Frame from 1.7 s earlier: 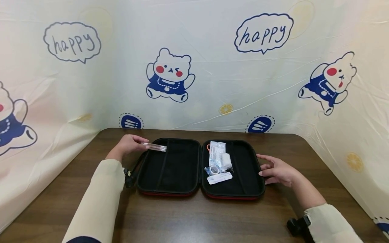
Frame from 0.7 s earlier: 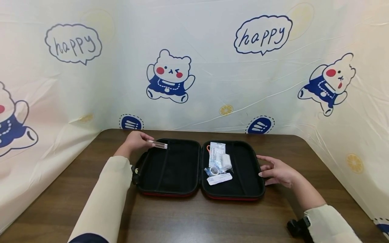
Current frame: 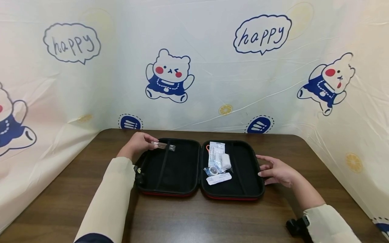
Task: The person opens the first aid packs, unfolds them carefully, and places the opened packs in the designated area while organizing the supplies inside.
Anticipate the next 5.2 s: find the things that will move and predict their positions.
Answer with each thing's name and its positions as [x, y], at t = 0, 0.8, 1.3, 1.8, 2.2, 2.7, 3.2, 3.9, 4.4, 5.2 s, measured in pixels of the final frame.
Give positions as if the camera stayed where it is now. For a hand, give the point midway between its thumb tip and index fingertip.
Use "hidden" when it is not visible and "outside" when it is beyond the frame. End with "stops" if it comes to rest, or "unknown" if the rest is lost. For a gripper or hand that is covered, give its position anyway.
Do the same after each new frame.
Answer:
clear packet of cotton swabs: [164, 146] [172, 148] [175, 149] [181, 149] stops
left hand: [151, 146] [156, 147] [158, 147] [162, 146] [161, 147] [158, 146] [165, 144] [181, 148] [195, 157] [207, 172]

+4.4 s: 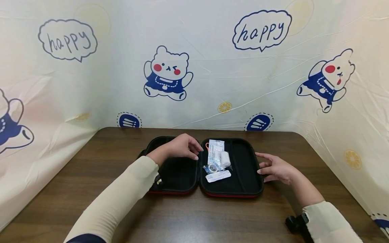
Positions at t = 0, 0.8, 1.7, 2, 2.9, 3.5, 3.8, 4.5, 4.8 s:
tape roll in clear bag: [212, 168] [212, 168] [214, 168] [211, 162] [192, 157] [176, 155] [167, 153] [153, 152] [152, 154]
left hand: [194, 155] [206, 170] [205, 168] [202, 163] [182, 159] [168, 152] [159, 150] [144, 148] [144, 149]

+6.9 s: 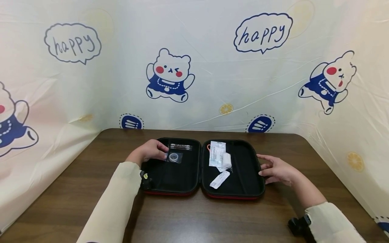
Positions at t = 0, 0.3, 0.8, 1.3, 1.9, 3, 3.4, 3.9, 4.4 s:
left hand: [161, 155] [163, 155] [164, 154] [159, 149] [166, 147] [196, 160] [208, 174] [214, 185] [214, 182]

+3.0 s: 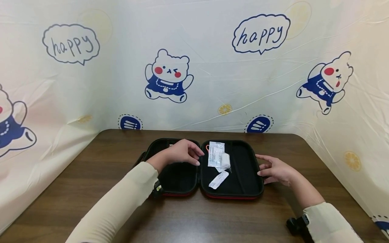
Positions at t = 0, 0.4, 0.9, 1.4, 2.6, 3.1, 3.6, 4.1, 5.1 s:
white wrapped adhesive bandage strip: [219, 180] [219, 180] [219, 179] [221, 177] [208, 165] [192, 160] [175, 160] [158, 158] [154, 163]
left hand: [195, 160] [206, 175] [213, 185] [213, 182] [192, 158] [176, 154] [159, 155] [143, 154] [139, 161]

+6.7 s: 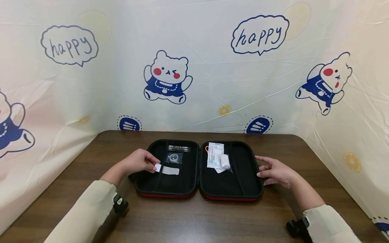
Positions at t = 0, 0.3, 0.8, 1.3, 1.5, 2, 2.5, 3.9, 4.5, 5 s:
left hand: [152, 167] [154, 169] [158, 169] [158, 168] [157, 166] [156, 164] [167, 161] [208, 157] [216, 157] [223, 160]

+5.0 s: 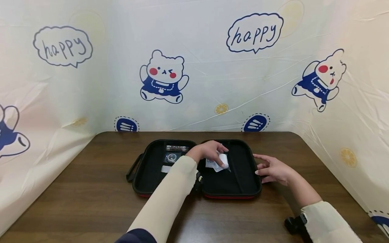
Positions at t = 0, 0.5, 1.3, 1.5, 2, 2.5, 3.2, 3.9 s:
wrapped white gauze roll: [223, 161] [222, 159] [213, 150] [210, 151] [201, 150] [193, 150] [185, 154] [169, 161]
left hand: [221, 159] [218, 159] [209, 151] [205, 150] [199, 149] [190, 150] [180, 154] [163, 162]

